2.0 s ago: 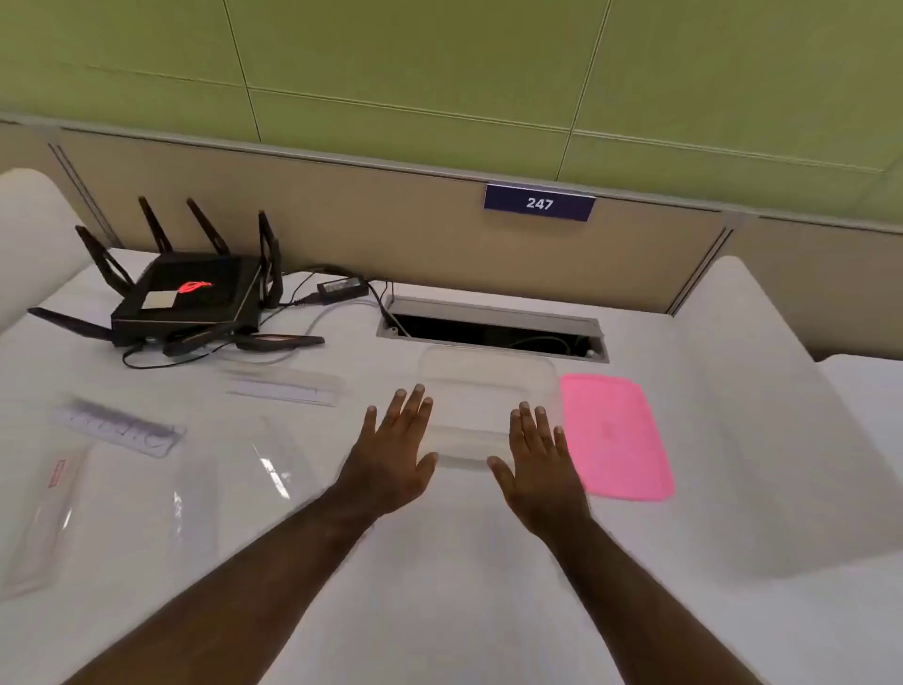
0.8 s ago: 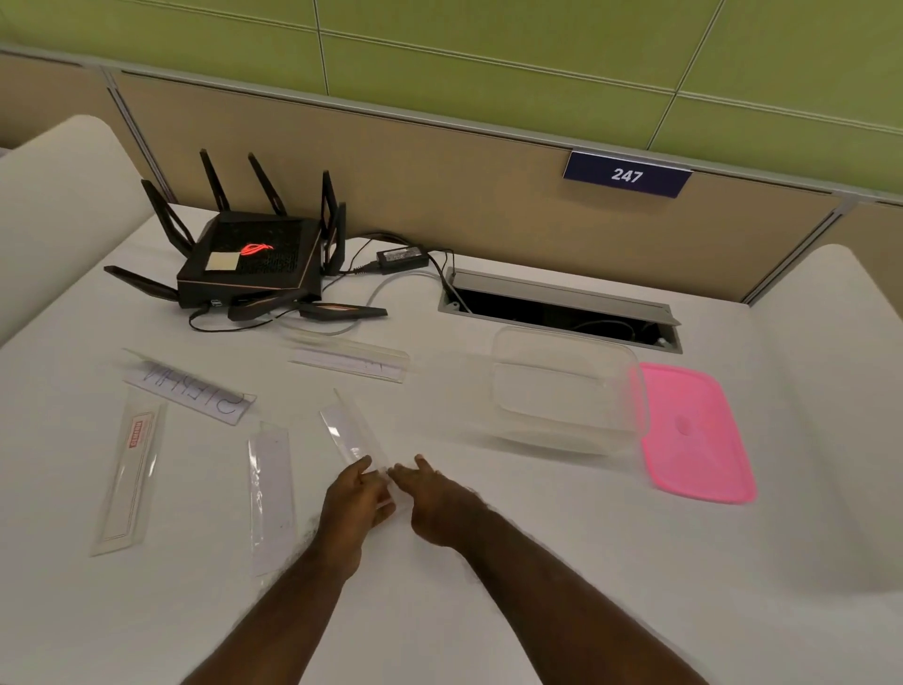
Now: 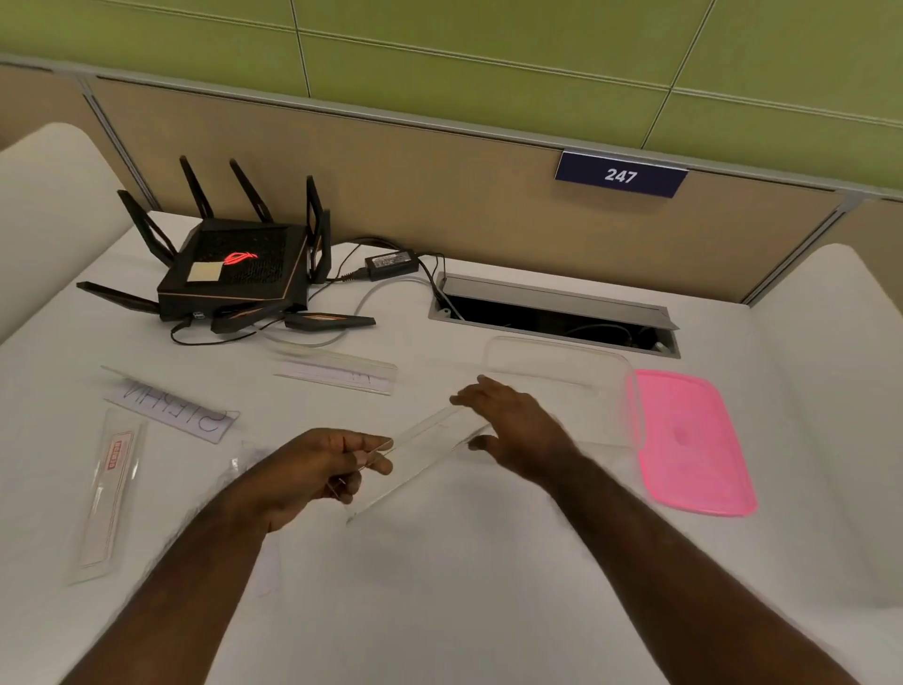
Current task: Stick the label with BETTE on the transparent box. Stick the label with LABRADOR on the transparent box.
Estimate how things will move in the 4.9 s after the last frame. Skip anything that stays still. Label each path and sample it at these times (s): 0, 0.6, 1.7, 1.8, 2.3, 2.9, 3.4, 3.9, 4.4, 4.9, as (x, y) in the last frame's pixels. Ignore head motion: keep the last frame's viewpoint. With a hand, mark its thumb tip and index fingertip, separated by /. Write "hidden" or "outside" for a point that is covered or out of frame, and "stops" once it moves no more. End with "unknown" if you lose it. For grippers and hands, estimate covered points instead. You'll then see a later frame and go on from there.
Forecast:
BUTTER label in clear holder: (416, 458) (559, 394) (560, 396) (554, 394) stops
LABRADOR label in clear holder: (336, 371) (336, 371) (336, 371) (336, 371) (336, 371) (359, 386) (354, 359) (402, 310) (538, 362) (564, 407)
left hand: (365, 455)/(391, 447) (498, 388)/(496, 360) (499, 397)/(501, 389) (508, 371)/(508, 368) (352, 366)/(351, 343) (309, 406)/(321, 385) (313, 363)/(316, 353) (398, 325)/(407, 313) (459, 297)/(482, 308) (522, 396)/(515, 369)
right hand: (472, 441)/(455, 394) (617, 400)/(611, 372) (602, 415)/(614, 407) (590, 396)/(598, 391) (451, 355)/(447, 335) (397, 389)/(399, 376) (390, 332)/(400, 320) (434, 349)/(417, 346) (581, 389)/(568, 369) (600, 417)/(602, 385)

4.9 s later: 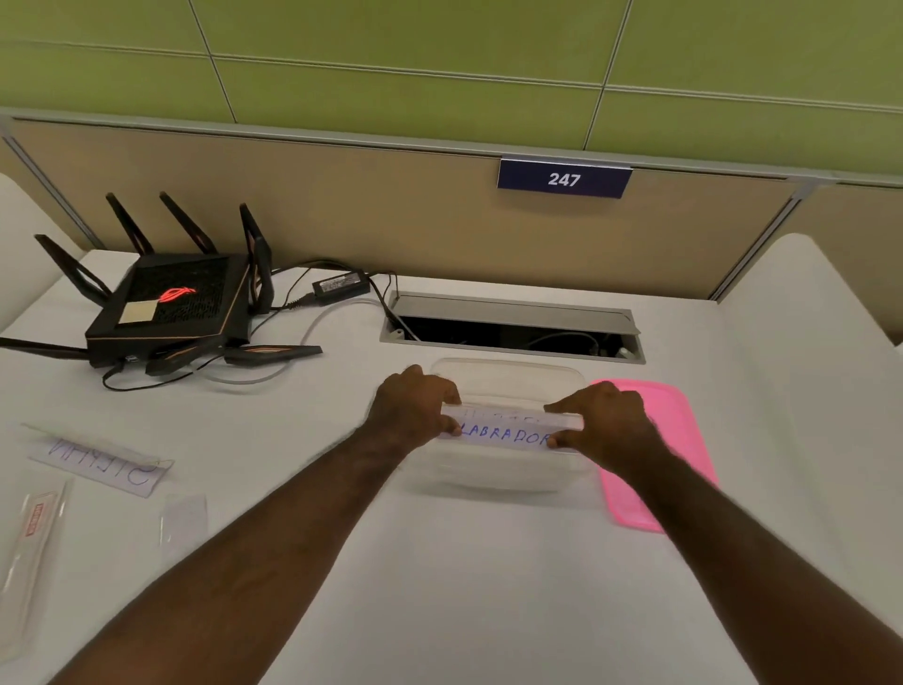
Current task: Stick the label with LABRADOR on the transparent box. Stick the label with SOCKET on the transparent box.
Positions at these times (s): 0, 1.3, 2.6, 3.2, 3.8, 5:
LABRADOR label in clear holder: (508, 432) (495, 461) stops
SOCKET label in clear holder: (183, 530) (183, 530) (175, 544) (373, 423) (506, 415) (498, 416)
left hand: (463, 424)/(456, 394) (313, 511)/(293, 473) (177, 576)/(193, 554) (328, 455)/(323, 397) (461, 406)/(455, 378) (360, 443)/(348, 407)
right hand: (547, 441)/(550, 405) (392, 474)/(388, 423) (271, 504)/(223, 455) (437, 427)/(432, 376) (546, 422)/(556, 394) (447, 407)/(445, 370)

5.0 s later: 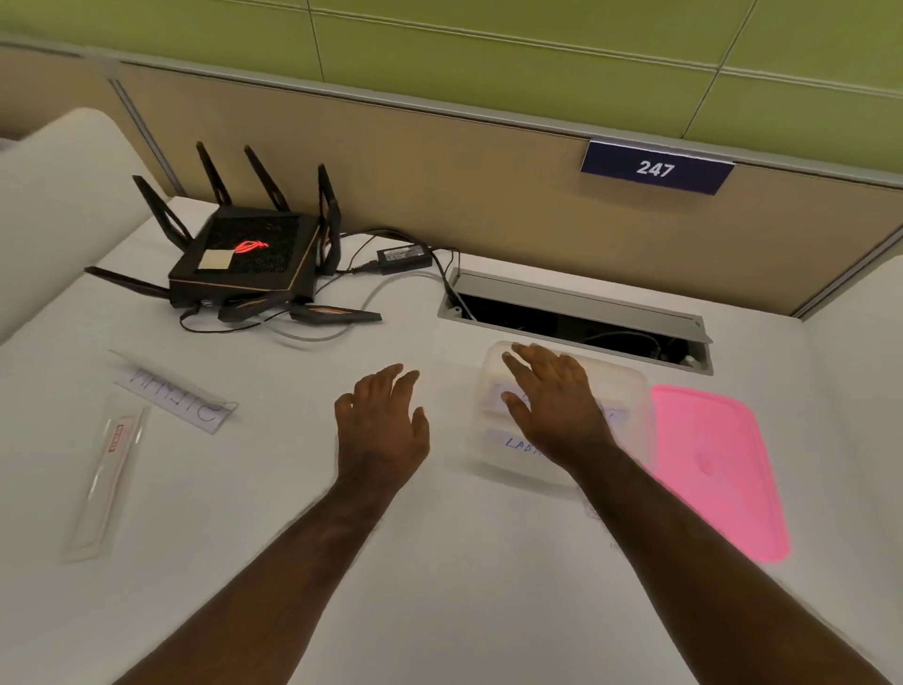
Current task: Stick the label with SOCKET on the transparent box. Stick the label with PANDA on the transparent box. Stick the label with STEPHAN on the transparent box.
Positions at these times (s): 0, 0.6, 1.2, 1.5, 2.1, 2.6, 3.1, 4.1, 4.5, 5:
PANDA label in clear holder: (107, 479) (107, 479) (92, 468) (90, 494) (250, 417) (494, 392) (566, 401) (536, 401) stops
left hand: (418, 414)/(409, 377) (183, 519)/(133, 489) (69, 523)/(72, 511) (30, 546)/(48, 523) (186, 480)/(179, 408) (435, 389)/(440, 357) (515, 383)/(511, 365) (373, 413)/(368, 376) (195, 433)/(179, 392) (159, 397)/(170, 361)
right hand: (508, 391)/(509, 353) (289, 455)/(290, 398) (134, 537)/(113, 474) (155, 499)/(103, 455) (313, 417)/(301, 372) (544, 407)/(545, 370) (606, 421)/(619, 399) (515, 374)/(520, 338) (328, 410)/(333, 355) (203, 438)/(213, 388)

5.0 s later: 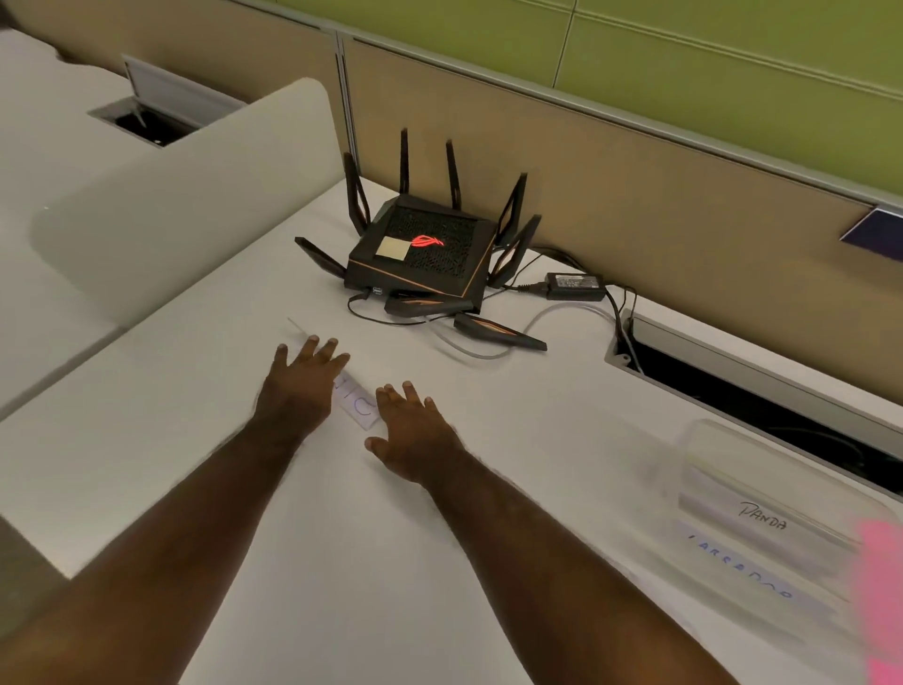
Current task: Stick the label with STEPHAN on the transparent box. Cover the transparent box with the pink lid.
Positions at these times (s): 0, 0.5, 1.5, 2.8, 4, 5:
STEPHN label in clear holder: (339, 384) (369, 397) (808, 476) (801, 586) stops
pink plastic lid: (883, 607) (883, 607) (883, 607) (883, 607) (886, 533) (763, 516)
left hand: (328, 380)/(343, 345) (342, 384)/(358, 369) (738, 409)/(730, 395) outside (877, 552)/(866, 552) (705, 505)/(703, 468)
right hand: (368, 437)/(382, 385) (441, 445)/(407, 386) (857, 554)/(849, 538) outside outside (872, 610)/(900, 547)

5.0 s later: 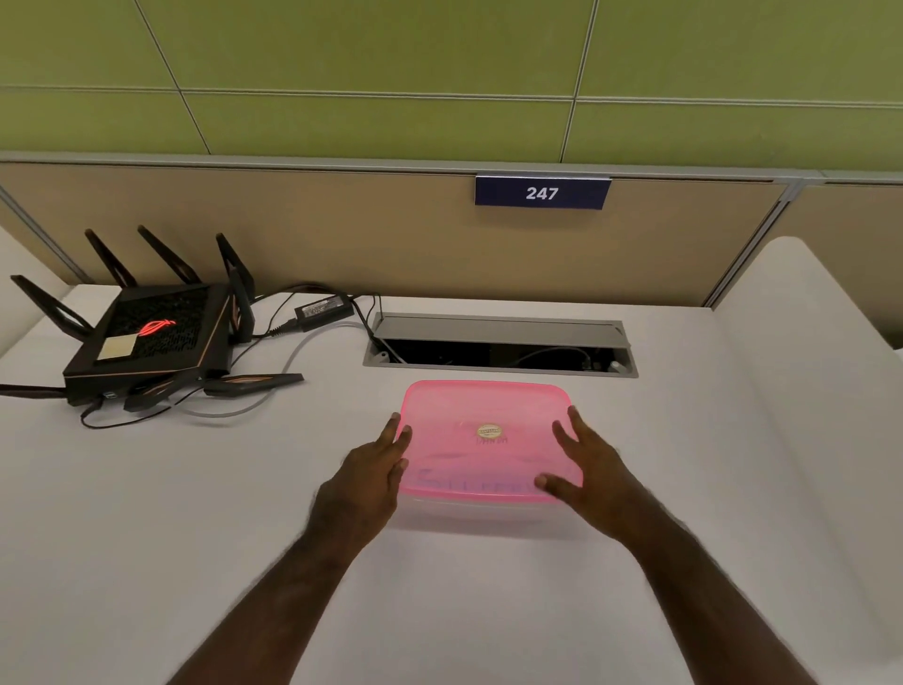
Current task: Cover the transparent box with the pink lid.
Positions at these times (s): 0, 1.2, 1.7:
left hand: (406, 458)/(411, 427) (420, 499)/(424, 457) (422, 503)/(418, 451)
right hand: (533, 478)/(558, 417) (554, 513)/(541, 469) (553, 506)/(553, 461)

